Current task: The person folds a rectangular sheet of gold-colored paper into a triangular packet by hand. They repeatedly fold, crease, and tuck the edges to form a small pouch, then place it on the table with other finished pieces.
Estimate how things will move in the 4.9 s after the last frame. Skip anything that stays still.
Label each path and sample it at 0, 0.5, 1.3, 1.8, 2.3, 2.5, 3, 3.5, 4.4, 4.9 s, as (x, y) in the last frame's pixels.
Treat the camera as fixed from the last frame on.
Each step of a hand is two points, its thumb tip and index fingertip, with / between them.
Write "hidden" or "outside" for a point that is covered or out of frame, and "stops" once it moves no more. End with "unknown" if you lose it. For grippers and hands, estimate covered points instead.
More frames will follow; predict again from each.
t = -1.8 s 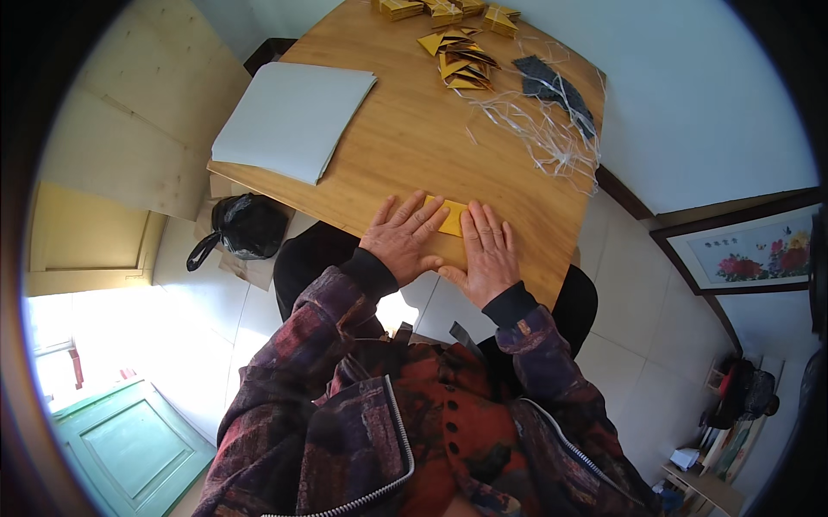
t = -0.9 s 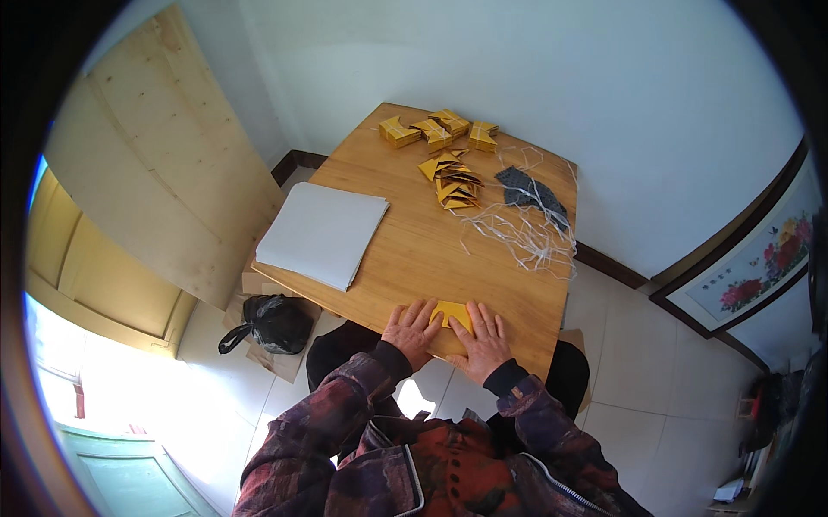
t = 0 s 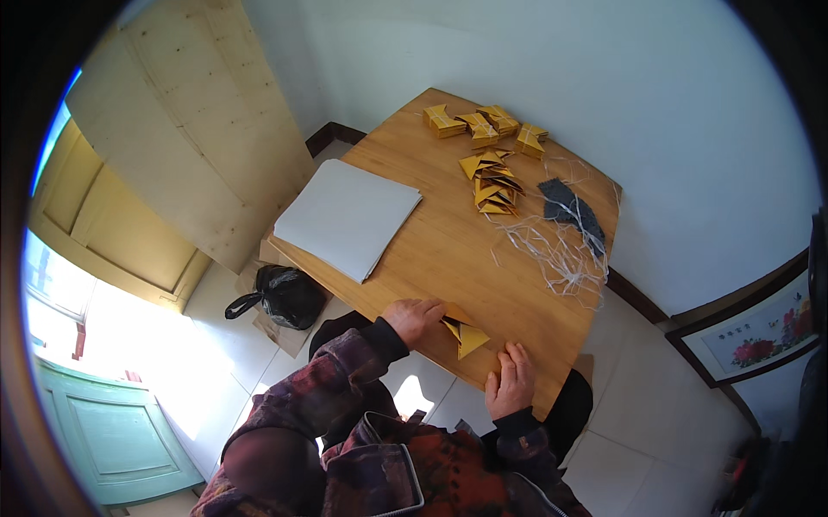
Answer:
folded gold paper packet: (463, 333) (491, 158) stops
gold paper sheet with white back: (348, 217) (348, 217) (343, 221) (341, 224) (343, 243) (344, 247) (464, 313) (505, 331) (509, 337) (518, 332)
left hand: (433, 323)/(443, 308) (467, 169)/(469, 152) (344, 284)/(356, 258) (354, 290)/(358, 260) (356, 318)/(359, 290) (358, 309)/(362, 300) (463, 371)/(467, 371) (430, 354)/(438, 341) (441, 302)/(432, 303) (444, 295)/(436, 301)
right hand: (492, 375)/(501, 353) (493, 378)/(500, 356) (501, 372)/(507, 351) (501, 370)/(507, 349) (499, 369)/(505, 350) (498, 370)/(504, 350) (511, 383)/(519, 361) (539, 380)/(537, 381) (552, 358)/(556, 360) (555, 355)/(558, 352)

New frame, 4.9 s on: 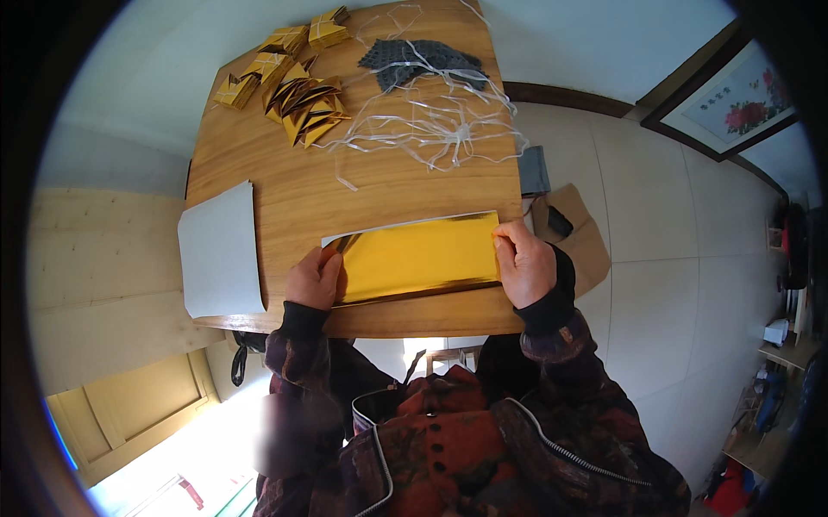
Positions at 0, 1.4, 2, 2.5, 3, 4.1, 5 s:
gold paper sheet with white back: (417, 257) (416, 261) (416, 261) (416, 259) (415, 261) (424, 240) (416, 238)
right hand: (499, 239)/(501, 234) (505, 245)/(500, 229) (507, 245)/(500, 227) (507, 246)/(500, 227) (503, 247)/(498, 223) (497, 260)/(504, 208) (499, 263)/(505, 207)

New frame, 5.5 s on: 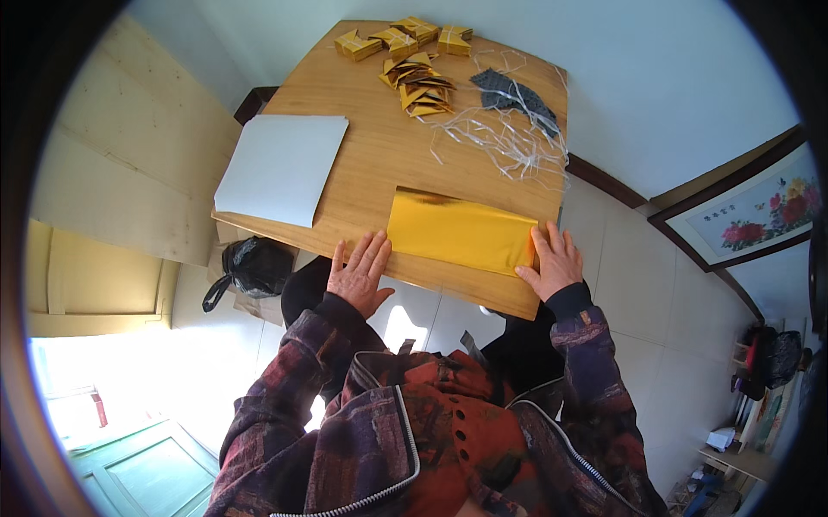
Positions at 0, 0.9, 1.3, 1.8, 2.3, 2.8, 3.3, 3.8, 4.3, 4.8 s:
left hand: (393, 294)/(388, 243) (429, 266)/(424, 217) (467, 296)/(485, 255) (490, 315)/(505, 263) (479, 297)/(491, 252) (415, 225)/(417, 191) (395, 203)/(394, 199) (392, 201)/(391, 197) stops
right hand: (520, 271)/(537, 231) (518, 289)/(537, 240) (513, 288)/(532, 241) (510, 280)/(531, 239) (504, 281)/(528, 238) (509, 284)/(531, 238) (515, 287)/(534, 239) (509, 287)/(532, 239) (505, 281)/(518, 236) (505, 282)/(517, 241)

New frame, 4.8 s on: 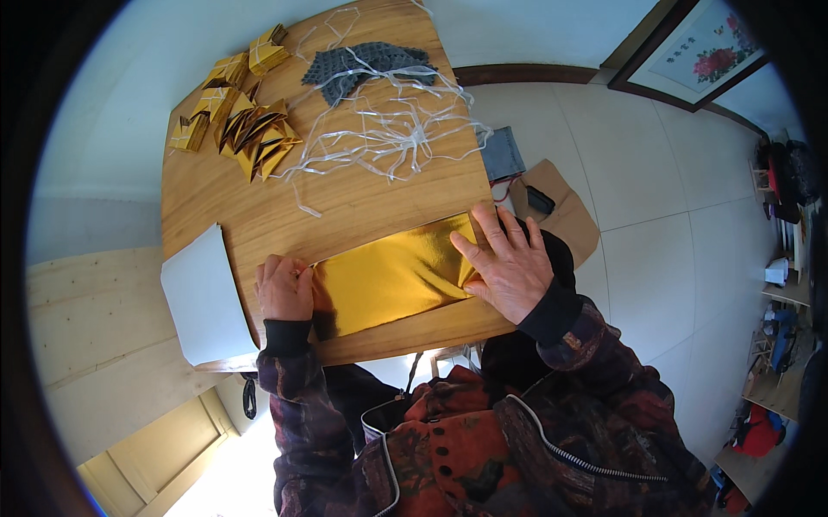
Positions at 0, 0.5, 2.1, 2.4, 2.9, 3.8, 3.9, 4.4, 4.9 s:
gold paper sheet with white back: (392, 274) (392, 274) (402, 260) (388, 265) (391, 264) (400, 268) (398, 269) (395, 277) (390, 268)
left hand: (305, 271)/(300, 272) (308, 268)/(303, 268) (372, 258)/(358, 234) (509, 320)/(485, 262) (423, 341)/(392, 293) (388, 296)/(357, 251) (380, 298)/(348, 254) (356, 302)/(318, 265) (470, 318)/(450, 264)
right hand: (470, 288)/(458, 237) (473, 286)/(459, 235) (482, 268)/(459, 222) (488, 264)/(463, 223) (494, 268)/(466, 220) (492, 276)/(467, 229) (493, 278)/(467, 231) (494, 286)/(467, 236) (486, 278)/(463, 229)

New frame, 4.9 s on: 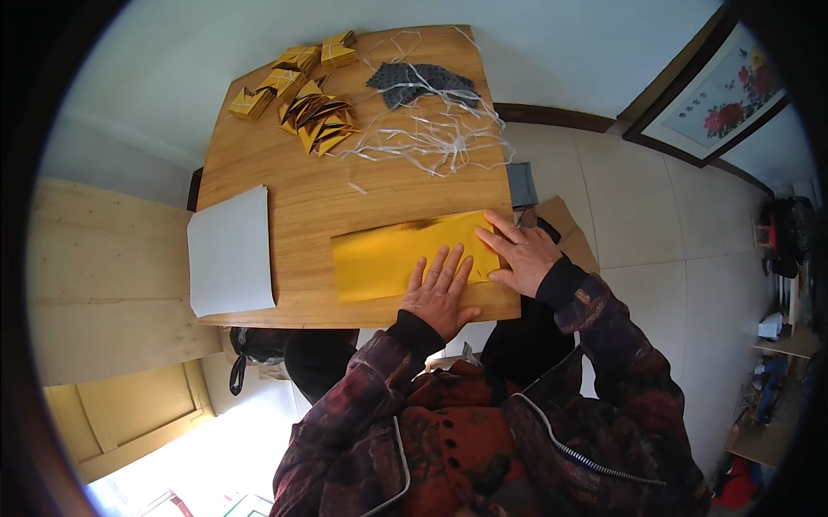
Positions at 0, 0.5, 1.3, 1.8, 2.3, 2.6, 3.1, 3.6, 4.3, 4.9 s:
left hand: (477, 312)/(467, 258) (466, 288)/(466, 247) (375, 288)/(349, 252) (377, 277)/(368, 242) (451, 320)/(461, 294) (450, 319)/(456, 302) (433, 275)/(428, 276) (433, 271)/(422, 277) stops
right hand: (496, 277)/(482, 231) (417, 271)/(420, 234) (474, 242)/(472, 212) (488, 293)/(490, 265) (506, 284)/(496, 269) (506, 285)/(497, 270) (497, 278)/(500, 275) (498, 277)/(507, 274) (435, 347)/(434, 284) (438, 342)/(441, 284)

